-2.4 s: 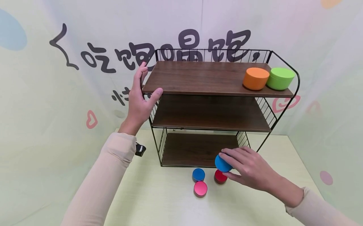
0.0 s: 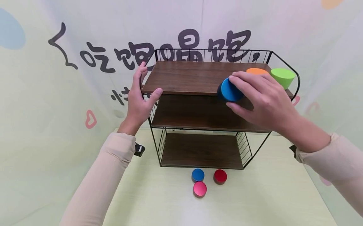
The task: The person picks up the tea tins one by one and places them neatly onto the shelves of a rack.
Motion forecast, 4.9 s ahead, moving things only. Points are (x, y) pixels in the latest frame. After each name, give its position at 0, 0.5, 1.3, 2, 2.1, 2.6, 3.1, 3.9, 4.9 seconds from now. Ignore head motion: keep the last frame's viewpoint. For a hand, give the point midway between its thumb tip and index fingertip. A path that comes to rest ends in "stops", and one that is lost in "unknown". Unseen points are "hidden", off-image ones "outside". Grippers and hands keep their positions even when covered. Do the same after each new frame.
blue round tea tin: (231, 90) (232, 79) stops
right hand: (223, 92) (225, 81) (222, 77) (231, 74) (236, 76) (243, 100) (229, 132) (217, 154) (212, 169)

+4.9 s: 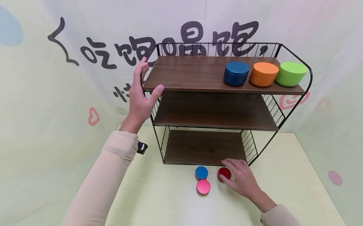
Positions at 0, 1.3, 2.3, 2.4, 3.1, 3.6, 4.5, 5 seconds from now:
red round tea tin: (224, 175) (224, 175) (225, 175) (225, 175) (223, 176) (221, 175) (218, 174) (215, 174)
right hand: (216, 168) (215, 174) (217, 175) (217, 176) (214, 176) (212, 175) (209, 173) (206, 173)

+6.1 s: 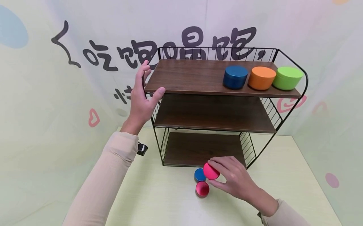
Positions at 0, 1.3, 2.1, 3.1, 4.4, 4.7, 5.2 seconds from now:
red round tea tin: (212, 171) (209, 146) (210, 119) (212, 86) (210, 79) stops
right hand: (202, 172) (200, 150) (201, 122) (202, 88) (204, 74) (210, 76) (214, 101)

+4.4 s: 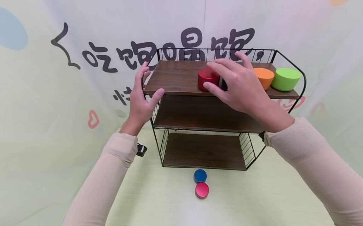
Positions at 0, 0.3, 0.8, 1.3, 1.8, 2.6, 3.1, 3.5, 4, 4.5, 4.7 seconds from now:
right hand: (202, 75) (209, 78) (212, 102) (211, 128) (203, 153) (199, 176) (196, 185) (194, 188) (195, 190) stops

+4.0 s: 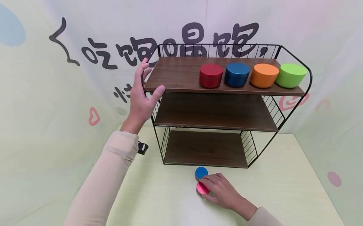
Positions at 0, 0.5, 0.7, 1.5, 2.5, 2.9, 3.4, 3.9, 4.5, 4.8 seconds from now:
red round tea tin: (203, 188) (203, 188) (204, 188) (203, 189) (202, 192) (201, 190) (202, 187) (199, 183) (194, 167) (193, 161)
right hand: (196, 188) (197, 189) (197, 189) (197, 191) (196, 194) (195, 192) (195, 189) (194, 186) (189, 170) (188, 166)

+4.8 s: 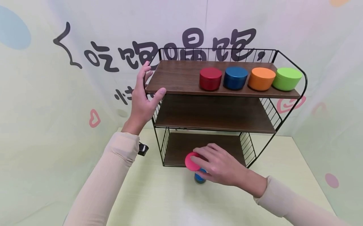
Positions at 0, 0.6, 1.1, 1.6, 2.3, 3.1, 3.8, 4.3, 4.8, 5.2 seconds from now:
red round tea tin: (193, 161) (192, 141) (190, 122) (185, 103) (183, 81) stops
right hand: (189, 167) (187, 146) (185, 128) (181, 109) (177, 86) (178, 78) (189, 83) (196, 105) (194, 135) (195, 147)

